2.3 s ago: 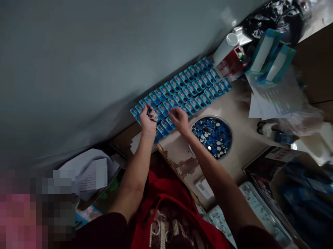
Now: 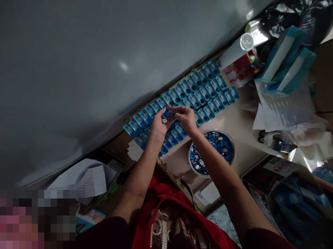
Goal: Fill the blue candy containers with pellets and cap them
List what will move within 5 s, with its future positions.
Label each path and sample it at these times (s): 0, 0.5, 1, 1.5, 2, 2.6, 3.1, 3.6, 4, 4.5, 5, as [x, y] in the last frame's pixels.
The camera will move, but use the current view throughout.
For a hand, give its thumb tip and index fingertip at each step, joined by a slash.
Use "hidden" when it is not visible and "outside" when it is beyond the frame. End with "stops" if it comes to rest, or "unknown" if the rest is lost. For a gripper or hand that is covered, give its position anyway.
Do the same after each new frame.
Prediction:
handful of blue and silver caps: [165, 117] [158, 108] [167, 117] [160, 120] [167, 124] [174, 111] [165, 109] [173, 109] [172, 105] [171, 102] hidden
small blue cap: [171, 111] [173, 101] hidden hidden hidden hidden hidden hidden hidden hidden hidden
small blue cap: hidden hidden [174, 105] [178, 100] [179, 100] hidden hidden hidden hidden hidden hidden
small blue cap: hidden hidden hidden hidden hidden [184, 98] [183, 91] hidden hidden hidden hidden
left hand: [165, 108]/[168, 107] [159, 106]/[158, 103] [172, 106]/[171, 108] [167, 119]/[165, 119] [171, 122]/[170, 123] [180, 101]/[180, 100] [163, 87]/[173, 95] [180, 93]/[184, 100] [181, 91]/[182, 93] [165, 80]/[179, 86] [167, 91]/[180, 97]
right hand: [174, 114]/[171, 110] [173, 101]/[172, 96] [175, 107]/[174, 105] [179, 98]/[177, 97] [178, 98]/[180, 94] [186, 99]/[183, 96] [180, 88]/[183, 88] [176, 112]/[171, 111] [190, 95]/[186, 92] [185, 83]/[188, 79] [186, 110]/[184, 109]

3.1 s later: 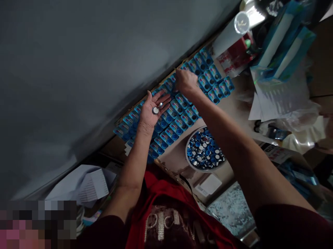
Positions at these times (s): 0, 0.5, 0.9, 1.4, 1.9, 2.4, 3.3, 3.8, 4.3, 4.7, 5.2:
handful of blue and silver caps: [158, 109] [167, 108] [165, 103] [163, 100] hidden hidden hidden hidden hidden hidden hidden
handful of blue and silver caps: hidden hidden hidden hidden hidden hidden [201, 141] [202, 142] [206, 142] [177, 136] [168, 127]
small blue cap: hidden hidden hidden hidden [179, 107] [191, 98] hidden hidden hidden hidden hidden
small blue cap: hidden hidden hidden hidden hidden hidden hidden hidden [220, 142] [186, 102] [185, 104]
left hand: [152, 85]/[164, 93] [172, 89]/[177, 97] [173, 88]/[174, 90] [153, 76]/[170, 81] [157, 90]/[172, 94] [165, 102]/[160, 105] [204, 131]/[207, 136] [205, 133]/[209, 136] [209, 133]/[212, 137] [178, 126]/[183, 128] [166, 116]/[170, 117]
right hand: [172, 83]/[175, 83] [169, 111]/[165, 110] [184, 91]/[178, 88] [178, 77]/[180, 72] [180, 108]/[178, 106] [189, 99]/[191, 92] [202, 144]/[200, 145] [205, 156]/[200, 150] [222, 144]/[218, 139] [188, 104]/[184, 103] [186, 105]/[182, 101]

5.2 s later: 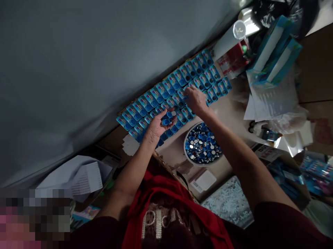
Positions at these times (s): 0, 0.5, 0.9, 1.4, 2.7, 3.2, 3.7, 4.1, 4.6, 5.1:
handful of blue and silver caps: [168, 118] [172, 122] [166, 117] [168, 117] [164, 118] [176, 124] [176, 117] [176, 124] [174, 120] [174, 130]
left hand: [167, 107]/[171, 109] [176, 116]/[178, 115] [168, 106]/[173, 106] [168, 107]/[173, 106] [158, 104]/[169, 107] [179, 113]/[185, 116] [176, 103]/[183, 104] [180, 115]/[185, 112] [174, 111]/[180, 109] [178, 121]/[178, 117]
right hand: [186, 99]/[182, 95] [182, 116]/[177, 117] [182, 101]/[183, 98] [175, 114]/[171, 114] [173, 104]/[170, 102] [197, 111]/[195, 110] [198, 108]/[199, 105] [184, 123]/[181, 120] [193, 105]/[198, 105] [180, 124]/[179, 125]

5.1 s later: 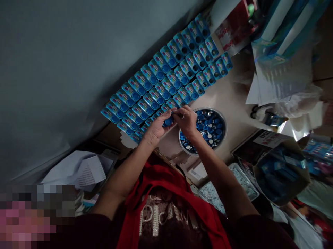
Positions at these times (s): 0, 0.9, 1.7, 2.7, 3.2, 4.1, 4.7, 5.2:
handful of blue and silver caps: [168, 121] [167, 127] [165, 120] [198, 101] [210, 88] [194, 97] [211, 77] [214, 72]
small blue cap: hidden hidden hidden [223, 89] [220, 82] [231, 73] [223, 67] hidden
left hand: [172, 111]/[172, 107] [175, 115]/[173, 117] [168, 110]/[168, 106] [202, 92]/[207, 91] [219, 80]/[220, 78] [198, 90]/[197, 89] [217, 65]/[215, 69] [226, 56]/[221, 63]
right hand: [173, 114]/[173, 115] [174, 120]/[171, 118] [178, 111]/[177, 108] [223, 90]/[224, 86] [220, 81]/[219, 80] [231, 74]/[228, 73] [221, 59]/[227, 63] [223, 72]/[222, 69]

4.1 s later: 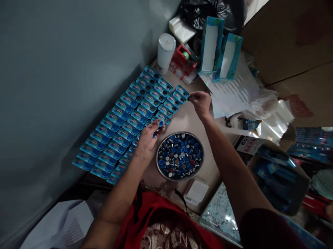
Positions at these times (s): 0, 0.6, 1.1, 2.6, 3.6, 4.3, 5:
handful of blue and silver caps: [158, 128] [171, 106] [171, 102] [170, 110] [165, 109] [153, 111] [155, 125]
small blue cap: [189, 98] [183, 93] hidden hidden hidden hidden hidden
left hand: [161, 121]/[159, 121] [173, 96]/[172, 99] [176, 89]/[175, 94] [176, 112]/[173, 102] [168, 106]/[165, 106] [154, 112]/[157, 102] [159, 122]/[158, 115]
right hand: [190, 98]/[187, 98] [179, 88]/[184, 90] [183, 98]/[181, 96] [169, 109]/[169, 107] [171, 104]/[170, 102] [175, 106]/[177, 101] [173, 120]/[168, 118]

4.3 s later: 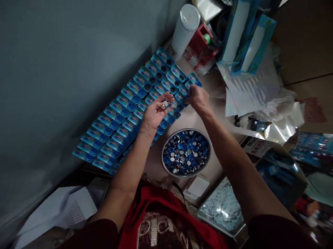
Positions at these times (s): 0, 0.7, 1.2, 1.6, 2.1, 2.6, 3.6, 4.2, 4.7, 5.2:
handful of blue and silver caps: [164, 105] [165, 120] [159, 113] [166, 124] hidden hidden hidden hidden hidden hidden
handful of blue and silver caps: hidden hidden hidden hidden hidden hidden [186, 140] [165, 103] [157, 106] [159, 110]
small blue cap: hidden [181, 115] [181, 105] hidden hidden hidden hidden hidden hidden hidden
left hand: [165, 106]/[169, 95] [169, 117]/[169, 110] [152, 97]/[162, 101] [164, 105]/[173, 113] [174, 144]/[173, 141] [187, 154]/[191, 150] [193, 148]/[190, 141] [166, 102]/[163, 99] [162, 96]/[160, 94] [164, 102]/[162, 99]
right hand: [185, 100]/[188, 96] [182, 116]/[178, 114] [176, 100]/[181, 98] [164, 127]/[162, 123] [174, 111]/[176, 108] [178, 116]/[183, 114] [191, 137]/[190, 137] [178, 74]/[183, 75] [168, 98]/[159, 97] [176, 98]/[174, 98]

